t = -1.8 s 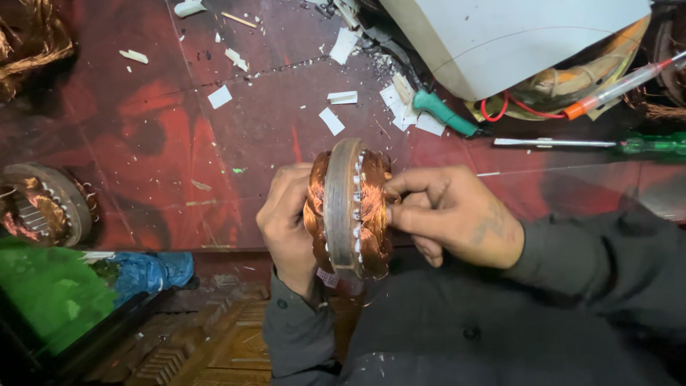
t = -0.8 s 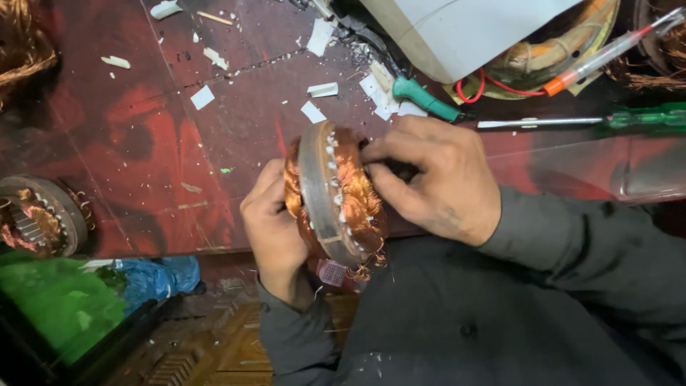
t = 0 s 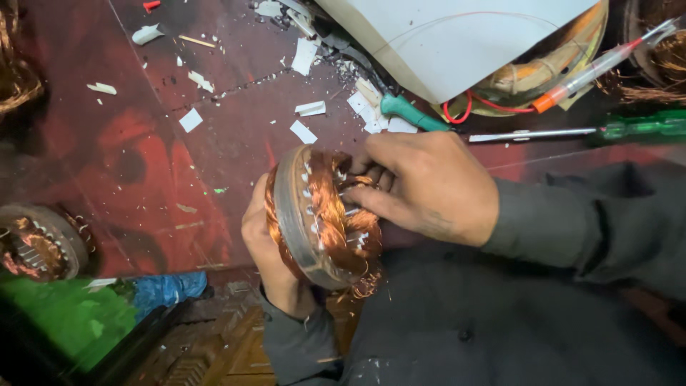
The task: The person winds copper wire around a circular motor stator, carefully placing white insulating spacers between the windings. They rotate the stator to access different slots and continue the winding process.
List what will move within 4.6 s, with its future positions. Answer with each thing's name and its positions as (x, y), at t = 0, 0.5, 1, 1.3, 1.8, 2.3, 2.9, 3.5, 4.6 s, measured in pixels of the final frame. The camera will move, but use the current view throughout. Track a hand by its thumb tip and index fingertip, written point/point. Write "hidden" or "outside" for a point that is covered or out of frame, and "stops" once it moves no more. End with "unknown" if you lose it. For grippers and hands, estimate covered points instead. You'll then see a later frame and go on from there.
copper-wound motor stator: (322, 220) (319, 221) (328, 222) (327, 220) (327, 222) (330, 219) (328, 218) (326, 220) (330, 231)
left hand: (321, 205)/(309, 182) (301, 194)/(302, 185) (334, 205)/(315, 187) (336, 208)/(327, 188) (335, 211)/(329, 191) (337, 212)/(325, 192) (319, 200)/(306, 178) (323, 217)/(311, 196) (320, 215)/(293, 179)
right hand: (354, 195)/(363, 170) (371, 200)/(349, 177) (364, 199)/(370, 179) (360, 193)/(368, 180) (373, 179)/(381, 156) (365, 198)/(357, 173) (369, 200)/(377, 185) (363, 209)/(355, 179) (365, 212)/(362, 191)

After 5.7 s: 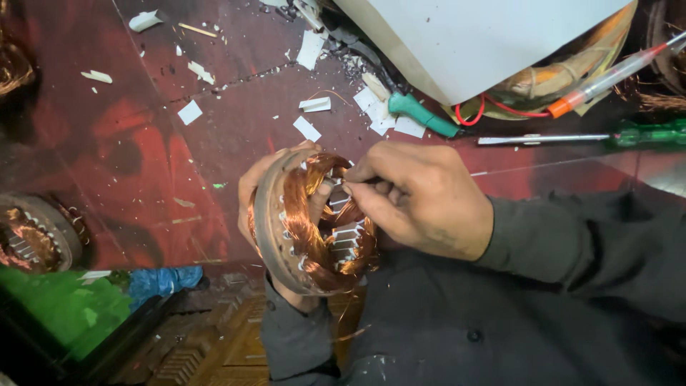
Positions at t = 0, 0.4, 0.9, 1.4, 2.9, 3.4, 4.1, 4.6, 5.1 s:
copper-wound motor stator: (312, 222) (315, 219) (305, 228) (323, 229) (303, 240) (311, 226) stops
folded white insulating spacer: (315, 103) (315, 103) (315, 103) (315, 103) (323, 127) (431, 171) (375, 184) (366, 187) (357, 190)
left hand: (329, 182)/(283, 154) (304, 180)/(293, 153) (303, 197)/(282, 157) (317, 191)/(304, 156) (315, 233)/(298, 170) (324, 215)/(307, 157) (325, 209)/(294, 150) (325, 205)/(290, 150) (320, 199)/(294, 151)
right hand: (354, 190)/(357, 177) (348, 187)/(352, 176) (336, 199)/(327, 156) (353, 184)/(332, 154) (335, 130)/(328, 110) (457, 180)/(438, 165) (389, 194)/(379, 173) (355, 210)/(354, 195) (355, 212)/(347, 197)

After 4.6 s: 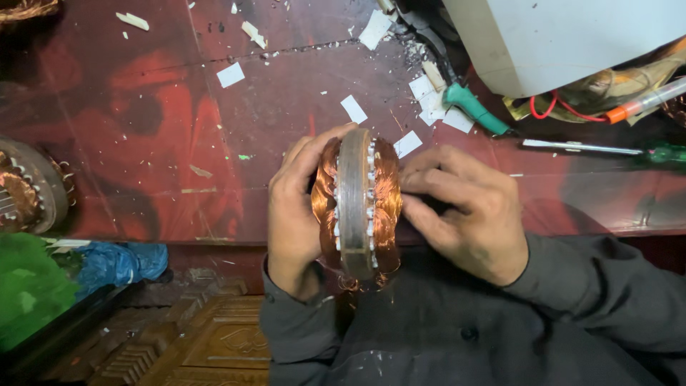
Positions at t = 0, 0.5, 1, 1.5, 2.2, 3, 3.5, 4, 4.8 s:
copper-wound motor stator: (356, 206) (355, 206) (355, 204) (357, 206) (354, 209) (353, 211) (355, 214) (356, 216) (352, 191)
folded white insulating spacer: (422, 174) (410, 176) (399, 178) (399, 180) hidden hidden hidden hidden hidden
left hand: (371, 188)/(348, 125) (365, 181)/(347, 127) (360, 183)/(345, 127) (359, 183)/(346, 128) (353, 181)/(346, 132) (363, 193)/(341, 134) (366, 212)/(348, 151) (354, 192)/(346, 144) (329, 143)/(328, 114)
right hand: (401, 197)/(405, 181) (403, 199)/(399, 181) (423, 180)/(407, 162) (409, 177)/(401, 172) (401, 174)/(405, 169) (399, 182)/(411, 164) (393, 182)/(408, 168) (395, 180)/(407, 168) (389, 150)/(375, 119)

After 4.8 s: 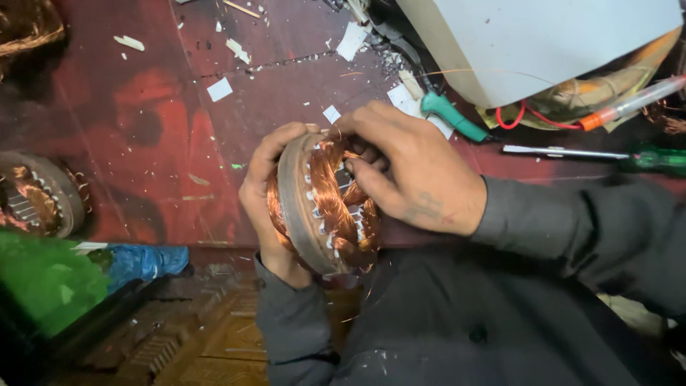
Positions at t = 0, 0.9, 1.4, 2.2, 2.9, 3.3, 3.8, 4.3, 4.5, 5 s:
copper-wound motor stator: (323, 204) (319, 205) (317, 202) (318, 199) (320, 217) (320, 230) stops
left hand: (302, 158)/(300, 131) (287, 161)/(294, 126) (293, 158)/(295, 126) (276, 164)/(306, 126) (303, 184)/(276, 145) (316, 240)/(295, 214) (325, 238)/(303, 197) (321, 232)/(297, 202) (313, 224)/(292, 199) (306, 215)/(283, 202)
right hand: (355, 165)/(339, 136) (350, 159)/(347, 141) (344, 156)/(357, 145) (354, 158)/(357, 142) (401, 210)/(348, 189) (383, 223)/(347, 203) (366, 216)/(354, 200) (394, 239)/(355, 229) (390, 240)/(355, 224) (383, 239)/(351, 211)

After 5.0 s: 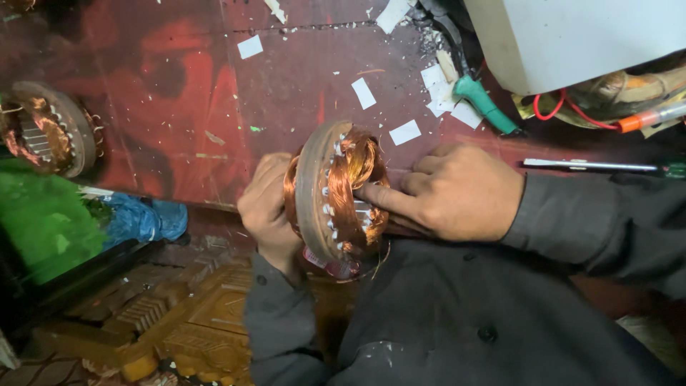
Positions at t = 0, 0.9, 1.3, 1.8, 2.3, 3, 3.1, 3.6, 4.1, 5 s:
copper-wound motor stator: (337, 199) (333, 178) (345, 178) (346, 180) (345, 176) (353, 172) (351, 172) (348, 172) (351, 174) (338, 180)
left hand: (324, 184)/(303, 167) (344, 221)/(337, 196) (341, 215)/(333, 187) (336, 213)/(330, 178) (347, 219)/(333, 195) (332, 220)/(335, 183) (331, 222)/(334, 184) (323, 220)/(311, 178) (315, 186)/(321, 153) (324, 195)/(323, 158)
right hand: (397, 219)/(369, 186) (415, 184)/(379, 157) (414, 192)/(376, 167) (400, 195)/(385, 173) (430, 174)/(380, 169) (441, 183)/(385, 169) (436, 190)/(379, 172) (425, 191)/(390, 177) (394, 192)/(398, 178) (395, 185)/(391, 161)

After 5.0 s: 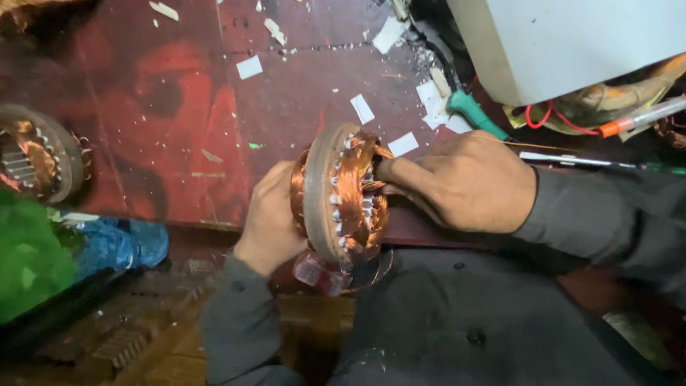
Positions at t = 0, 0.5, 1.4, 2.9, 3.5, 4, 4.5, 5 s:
copper-wound motor stator: (339, 194) (347, 208) (329, 207) (332, 203) (337, 203) (334, 201) (332, 196) (330, 191)
left hand: (323, 210)/(324, 173) (348, 224)/(326, 181) (345, 219)/(342, 188) (322, 204)/(297, 174) (339, 216)/(322, 185) (332, 212)/(310, 174) (325, 196)/(300, 154) (322, 205)/(307, 192)
right hand: (395, 198)/(391, 175) (401, 213)/(390, 189) (414, 198)/(385, 175) (411, 217)/(365, 188) (415, 225)/(359, 209) (408, 213)/(357, 196) (407, 213)/(364, 189) (412, 193)/(375, 174)

